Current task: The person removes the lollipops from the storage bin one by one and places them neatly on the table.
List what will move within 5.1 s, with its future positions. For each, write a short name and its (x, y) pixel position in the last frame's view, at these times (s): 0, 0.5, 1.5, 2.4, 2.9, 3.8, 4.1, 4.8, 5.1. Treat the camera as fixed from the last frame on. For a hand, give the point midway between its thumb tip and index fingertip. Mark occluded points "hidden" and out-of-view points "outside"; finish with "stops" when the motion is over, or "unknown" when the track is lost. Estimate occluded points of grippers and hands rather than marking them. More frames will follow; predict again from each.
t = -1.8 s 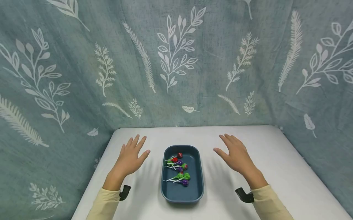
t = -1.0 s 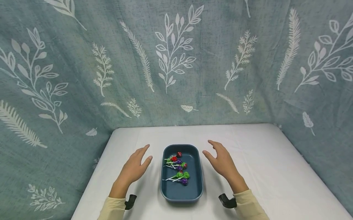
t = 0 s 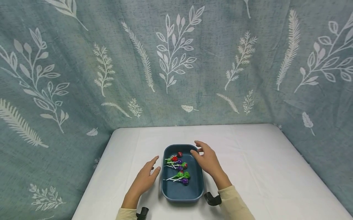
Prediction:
purple lollipop: (179, 162) (179, 162) (179, 162) (179, 162) (179, 161) (179, 160) (179, 157) (181, 152) (186, 152)
right hand: (196, 144) (192, 145) (186, 147) (184, 155) (183, 158) (184, 159) (183, 157) (186, 152) (191, 151)

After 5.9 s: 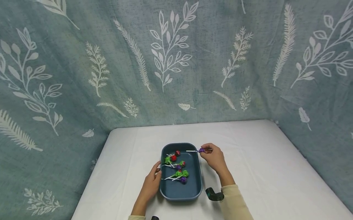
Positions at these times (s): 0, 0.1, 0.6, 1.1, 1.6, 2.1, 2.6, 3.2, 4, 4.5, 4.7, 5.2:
purple lollipop: (201, 150) (204, 151) (215, 154) (218, 160) stops
right hand: (205, 149) (207, 149) (219, 153) (221, 159) (221, 159) (221, 155) (216, 148) (205, 141) (190, 143) (184, 146) (183, 147) (180, 150)

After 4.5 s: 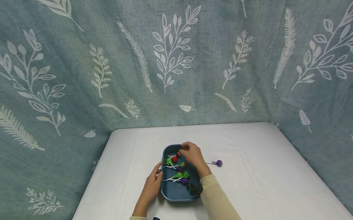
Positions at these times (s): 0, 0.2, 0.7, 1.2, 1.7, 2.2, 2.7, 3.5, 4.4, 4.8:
bright red lollipop: (175, 159) (175, 159) (175, 159) (175, 159) (174, 159) (174, 159) (175, 158) (178, 154) (186, 149) (194, 150)
right hand: (185, 147) (184, 148) (181, 151) (179, 155) (178, 157) (178, 157) (179, 157) (181, 153) (189, 148) (197, 149)

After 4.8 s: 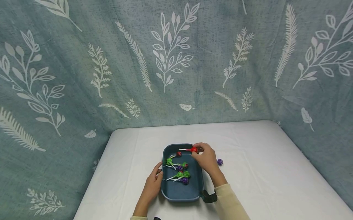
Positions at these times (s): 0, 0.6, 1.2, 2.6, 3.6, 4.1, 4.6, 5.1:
bright red lollipop: (194, 150) (208, 153) (220, 162) (221, 169) stops
right hand: (197, 148) (211, 151) (223, 160) (224, 165) (208, 146) (196, 142) (189, 144) (184, 147)

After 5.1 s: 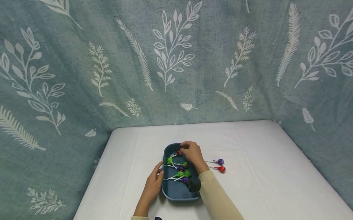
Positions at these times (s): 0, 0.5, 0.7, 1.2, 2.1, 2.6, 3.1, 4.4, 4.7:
dark red lollipop with yellow stick: (179, 153) (179, 153) (180, 152) (180, 153) (182, 150) (183, 147) (192, 148) (221, 164) (222, 170)
right hand: (185, 146) (183, 148) (182, 149) (183, 152) (185, 149) (186, 146) (194, 146) (223, 162) (225, 168)

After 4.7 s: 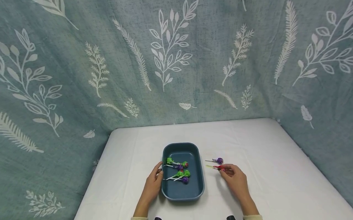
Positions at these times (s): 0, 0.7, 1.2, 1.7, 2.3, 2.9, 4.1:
right hand: (224, 166) (226, 172) (225, 172) (227, 168) (220, 158) (204, 149) (186, 147)

